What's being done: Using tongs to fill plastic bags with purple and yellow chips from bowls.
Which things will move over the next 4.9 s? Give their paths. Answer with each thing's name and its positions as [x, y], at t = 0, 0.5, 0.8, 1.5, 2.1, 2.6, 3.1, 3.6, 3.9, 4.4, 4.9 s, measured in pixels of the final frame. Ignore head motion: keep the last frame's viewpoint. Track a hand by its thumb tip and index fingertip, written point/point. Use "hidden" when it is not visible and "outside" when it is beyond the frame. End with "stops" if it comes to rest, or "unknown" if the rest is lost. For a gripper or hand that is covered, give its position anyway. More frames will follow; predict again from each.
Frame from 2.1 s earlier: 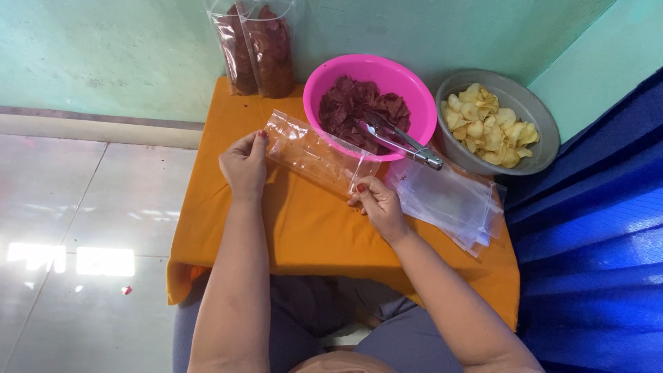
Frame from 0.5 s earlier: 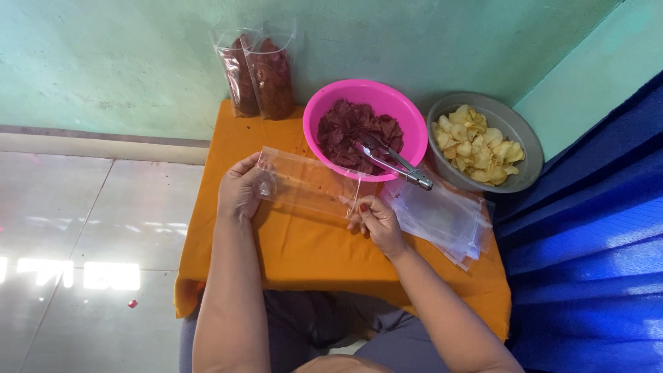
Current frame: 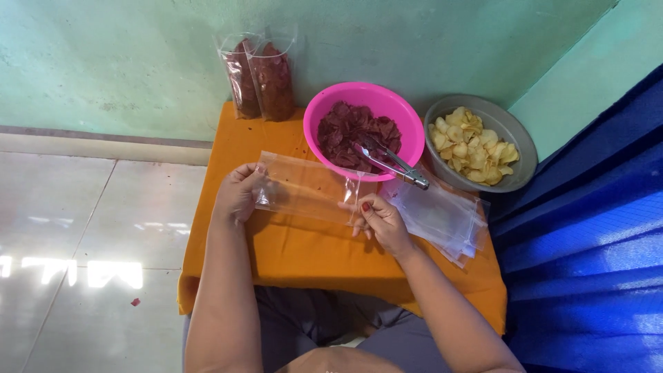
clear plastic zip bag: [309, 189] [320, 186] [315, 187] [313, 187] [303, 186] [297, 194] [296, 193] [297, 192] [297, 193] [298, 191] [298, 173]
metal tongs: [393, 164] [393, 164] [393, 164] [393, 164] [393, 164] [391, 161] [401, 154] [413, 171] [448, 168] [495, 168] [503, 166]
left hand: [262, 167]/[262, 168] [271, 194]/[270, 189] [266, 189]/[264, 192] [299, 224]/[269, 171] [339, 214]/[335, 179] [332, 207]/[325, 187] [333, 210]/[321, 186] [335, 209]/[323, 183] [334, 208]/[323, 184] [334, 206]/[324, 183] [331, 191]/[309, 141]
right hand: [365, 202]/[362, 211] [374, 204]/[368, 213] [368, 208]/[364, 217] [351, 210]/[343, 218] [342, 221]/[332, 221] [383, 175]/[399, 147] [409, 175]/[415, 142] [417, 192]/[428, 163] [455, 188]/[460, 164] [512, 189]/[518, 173] [519, 190]/[519, 171]

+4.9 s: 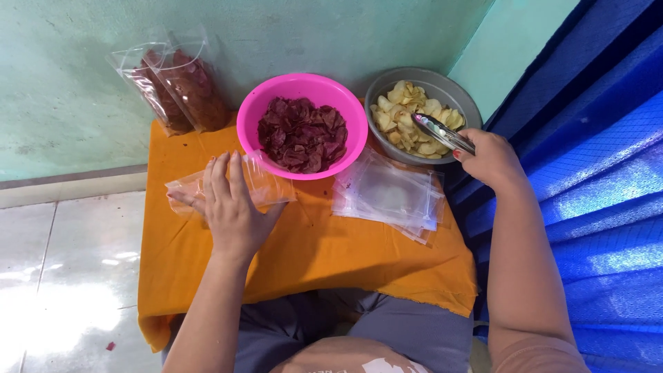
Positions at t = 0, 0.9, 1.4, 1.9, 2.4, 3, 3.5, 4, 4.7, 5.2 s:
clear plastic zip bag: [233, 186] [257, 181] [255, 180] [258, 179] [259, 179] [260, 180] [258, 177] [254, 169] [259, 166] [262, 167]
metal tongs: [443, 135] [339, 172] [442, 127] [438, 139] [433, 137] [417, 131] [338, 169] [442, 146] [434, 140] [330, 166]
left hand: [276, 196]/[234, 152] [296, 198]/[242, 145] [292, 197]/[233, 144] [295, 198]/[238, 145] [295, 200]/[239, 145] [298, 197]/[242, 141] [297, 195]/[240, 140] [292, 185]/[228, 137] [294, 187]/[233, 134] [299, 188]/[238, 136]
right hand: [462, 155]/[460, 136] [358, 200]/[353, 175] [455, 152]/[460, 135] [447, 149]/[446, 130] [440, 152]/[437, 136] [428, 160]/[430, 134] [359, 196]/[353, 167] [454, 165]/[458, 149] [450, 163]/[450, 146] [358, 192]/[347, 163]

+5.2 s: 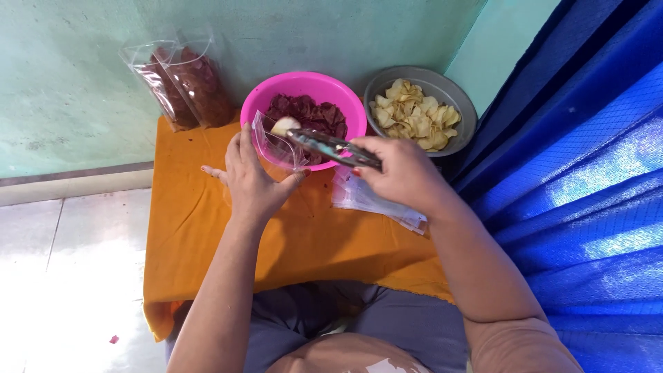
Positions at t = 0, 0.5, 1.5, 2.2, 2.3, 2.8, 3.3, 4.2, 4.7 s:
clear plastic zip bag: [269, 152] [234, 153] [260, 160] [269, 156] [270, 155] [274, 157] [275, 158] [269, 154] [269, 154]
metal tongs: [336, 149] [371, 144] [441, 133] [435, 129] [435, 128] [375, 139] [359, 148] [436, 126] [432, 127]
yellow chip: [285, 126] [253, 193] hidden hidden hidden hidden hidden hidden hidden
yellow chip: hidden hidden hidden hidden hidden [320, 116] [306, 136] [251, 185] [253, 185]
left hand: [304, 174]/[248, 121] [265, 153]/[216, 114] [283, 203]/[233, 156] [284, 204]/[233, 157] [284, 204]/[234, 158] [284, 205]/[235, 162] [284, 206]/[236, 160] [282, 200]/[235, 160] [284, 198]/[236, 159]
right hand: [362, 175]/[352, 147] [393, 176]/[385, 145] [450, 139]/[441, 120] [451, 150]/[448, 129] [451, 151]/[450, 130] [399, 164]/[392, 134] [378, 171]/[372, 142] [452, 146]/[453, 131] [443, 143]/[448, 128]

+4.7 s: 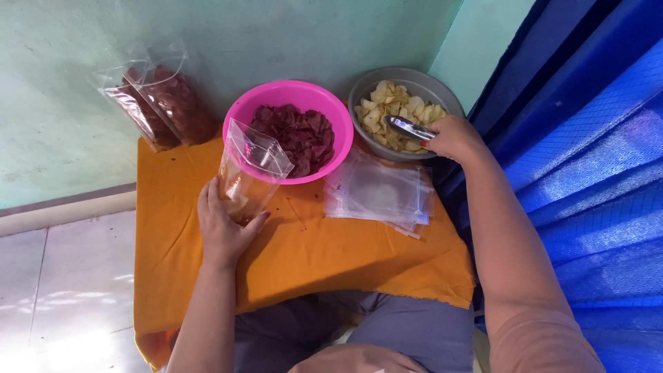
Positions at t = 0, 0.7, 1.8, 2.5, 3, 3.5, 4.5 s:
metal tongs: [414, 130] [324, 139] [420, 133] [413, 136] [422, 132] [419, 138] [399, 124]
right hand: [427, 145]/[431, 129] [343, 167]/[340, 137] [432, 150]/[433, 126] [415, 150]/[424, 133] [431, 149]/[434, 141] [425, 153]/[429, 145] [416, 147]/[415, 133]

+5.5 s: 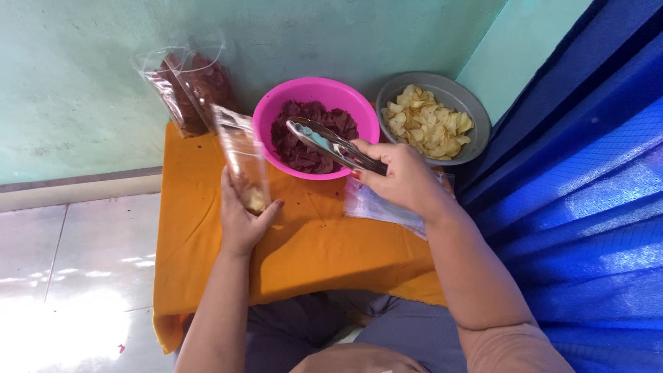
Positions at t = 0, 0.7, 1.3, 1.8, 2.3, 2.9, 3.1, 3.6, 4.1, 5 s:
clear plastic zip bag: [243, 159] [208, 171] [243, 174] [249, 167] [258, 170] [261, 170] [262, 169] [263, 167] [266, 167] [269, 169]
metal tongs: [336, 146] [370, 213] [367, 214] [367, 213] [364, 215] [458, 145] [453, 147] [455, 140] [440, 125] [335, 115]
yellow chips: hidden hidden hidden hidden hidden hidden hidden hidden [386, 98] [270, 136]
left hand: [287, 204]/[226, 166] [265, 202]/[201, 170] [232, 201]/[239, 187] [239, 198]/[237, 198] [246, 205]/[243, 203] [253, 203]/[250, 201] [256, 203]/[251, 200] [253, 200]/[251, 197] [248, 196]/[248, 191] [248, 196]/[249, 191]
right hand: [357, 178]/[351, 149] [383, 224]/[371, 218] [378, 224]/[367, 216] [377, 223]/[367, 215] [373, 226]/[361, 213] [463, 153]/[475, 160] [460, 155]/[474, 165] [469, 158]/[468, 148] [462, 155]/[455, 122] [374, 125]/[351, 113]

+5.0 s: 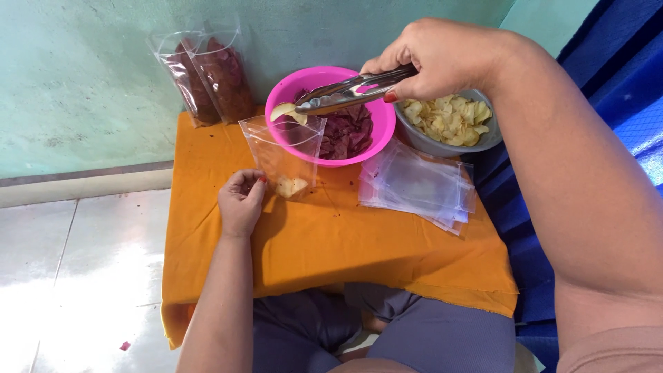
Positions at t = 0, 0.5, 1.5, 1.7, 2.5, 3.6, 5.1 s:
clear plastic zip bag: [283, 155] [287, 158] [292, 160] [281, 163] [241, 136] [307, 161] [294, 176]
metal tongs: [357, 89] [319, 112] [350, 212] [338, 213] [369, 202] [382, 207] [382, 207]
yellow chips: [288, 112] [276, 141] hidden hidden hidden hidden hidden
left hand: [261, 183]/[262, 177] [263, 182]/[264, 176] [297, 212]/[289, 189] [298, 210]/[294, 189] [273, 186]/[269, 164] [311, 228]/[308, 199] [315, 237]/[312, 199]
right hand: [399, 100]/[374, 88] [371, 110]/[348, 110] [366, 228]/[359, 206] [356, 234]/[347, 208] [366, 207]/[366, 176] [326, 203]/[323, 195] [323, 212]/[310, 209]

